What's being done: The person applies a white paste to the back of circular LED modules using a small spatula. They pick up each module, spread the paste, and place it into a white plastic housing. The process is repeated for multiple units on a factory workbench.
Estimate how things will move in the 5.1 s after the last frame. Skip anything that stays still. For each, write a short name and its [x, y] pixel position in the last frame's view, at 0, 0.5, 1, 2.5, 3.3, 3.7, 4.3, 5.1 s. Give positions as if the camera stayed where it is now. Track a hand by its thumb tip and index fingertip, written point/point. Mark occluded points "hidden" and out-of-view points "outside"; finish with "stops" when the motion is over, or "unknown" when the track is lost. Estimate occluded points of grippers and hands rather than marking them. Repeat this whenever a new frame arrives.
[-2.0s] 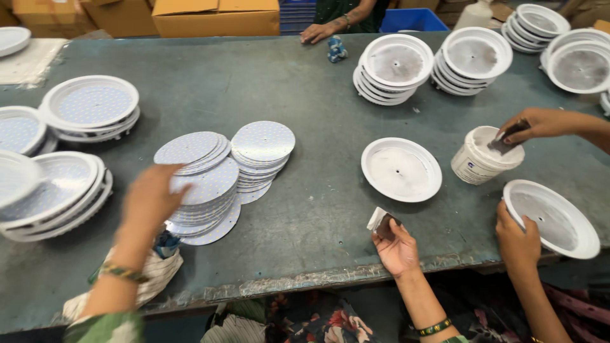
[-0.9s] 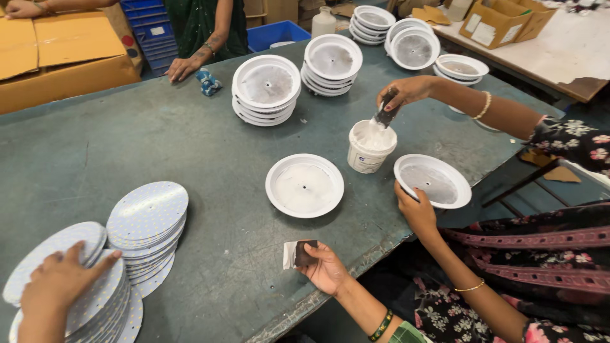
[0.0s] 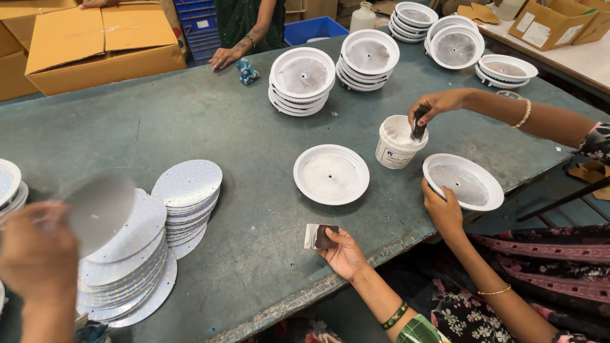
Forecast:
small dark metal spatula: [321, 237] [333, 233] [390, 150] hidden [422, 115] [409, 126] [271, 232] [275, 252]
round LED module disc: [95, 215] [249, 258] [260, 254] [256, 265] [253, 265] [261, 268] [278, 251] [274, 253]
left hand: [63, 219]/[60, 224] [223, 263]/[228, 251] [236, 267]/[238, 252] [236, 275]/[234, 263] [230, 269]/[238, 262] [231, 267]/[243, 256] [243, 260]/[264, 247] [240, 266]/[259, 249]
right hand: [330, 231]/[324, 227] [346, 223]/[342, 220] [404, 146]/[400, 138] [416, 133]/[405, 140] [423, 119]/[421, 114] [411, 128]/[409, 123] [288, 240]/[280, 229] [299, 252]/[284, 246]

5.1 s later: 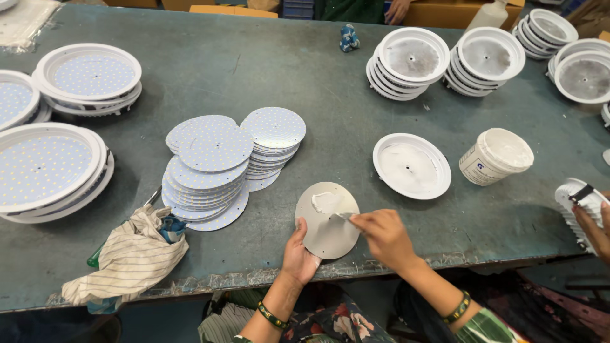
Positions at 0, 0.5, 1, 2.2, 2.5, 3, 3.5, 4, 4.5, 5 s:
small dark metal spatula: [341, 217] [348, 193] [324, 214] [303, 218] [302, 227] [324, 237] [353, 236] [329, 204] [341, 238] [330, 195]
left hand: [300, 218]/[320, 211] [305, 219]/[323, 209] [304, 217]/[323, 207] [290, 217]/[323, 208] [286, 216]/[322, 205] [284, 216]/[318, 205] [285, 216]/[316, 205] [287, 217]/[316, 206] stops
right hand: [363, 227]/[353, 215] [354, 199]/[352, 191] [339, 218]/[328, 208] [317, 219]/[311, 212] [317, 234]/[306, 227] [348, 240]/[331, 243] [375, 233]/[360, 234] [349, 208]/[339, 201] [359, 247]/[344, 238] [344, 198]/[338, 191]

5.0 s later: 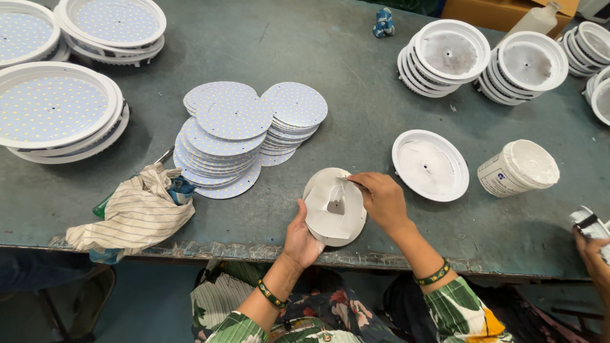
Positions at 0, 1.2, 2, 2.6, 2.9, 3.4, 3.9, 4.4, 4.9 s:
small dark metal spatula: [343, 181] [325, 212] [341, 238] [443, 236] [452, 244] [445, 251] [447, 233] [389, 206] [390, 222]
round LED module disc: [335, 206] [335, 202] [341, 201] [430, 144] [471, 154] [490, 156] [353, 217] [34, 133] [18, 100]
round white plastic housing: [430, 166] [430, 166] [430, 166] [430, 166] [430, 166] [436, 164] [334, 215] [66, 120] [22, 98]
left hand: [299, 198]/[329, 191] [298, 197]/[328, 191] [295, 196]/[326, 189] [365, 131]/[382, 124] [438, 187]/[451, 178] [408, 195]/[425, 193] [300, 249]/[314, 239] [93, 165]/[102, 161] [77, 120]/[76, 111]
right hand: [357, 186]/[352, 178] [347, 216]/[333, 211] [360, 248]/[347, 238] [446, 241]/[449, 234] [455, 251]/[461, 244] [451, 258]/[454, 248] [456, 241]/[454, 231] [402, 202]/[398, 197] [408, 227]/[404, 222]

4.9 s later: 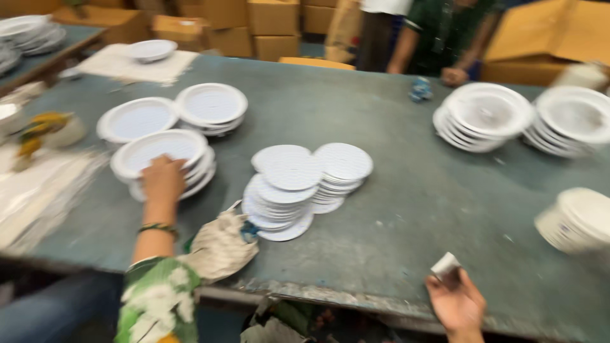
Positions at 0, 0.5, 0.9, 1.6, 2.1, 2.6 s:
small dark metal spatula: [446, 269] [443, 274] [439, 275] [434, 270] [434, 279] [426, 268]
round LED module disc: [160, 155] [176, 156] [178, 169] stops
round white plastic housing: [160, 154] [175, 155] [179, 168] stops
round LED module disc: [291, 170] [291, 170] [291, 170] [291, 170] [288, 165] [314, 217]
left hand: [185, 170]/[186, 164] [221, 173]/[213, 159] [287, 245]/[290, 232] [297, 234]/[297, 225] [321, 185]/[304, 155] [296, 220]/[307, 207]
right hand: [467, 275]/[462, 269] [459, 273]/[455, 269] [456, 275]/[447, 271] [452, 272]/[447, 267] [450, 276]/[445, 271] [440, 267]/[434, 260]

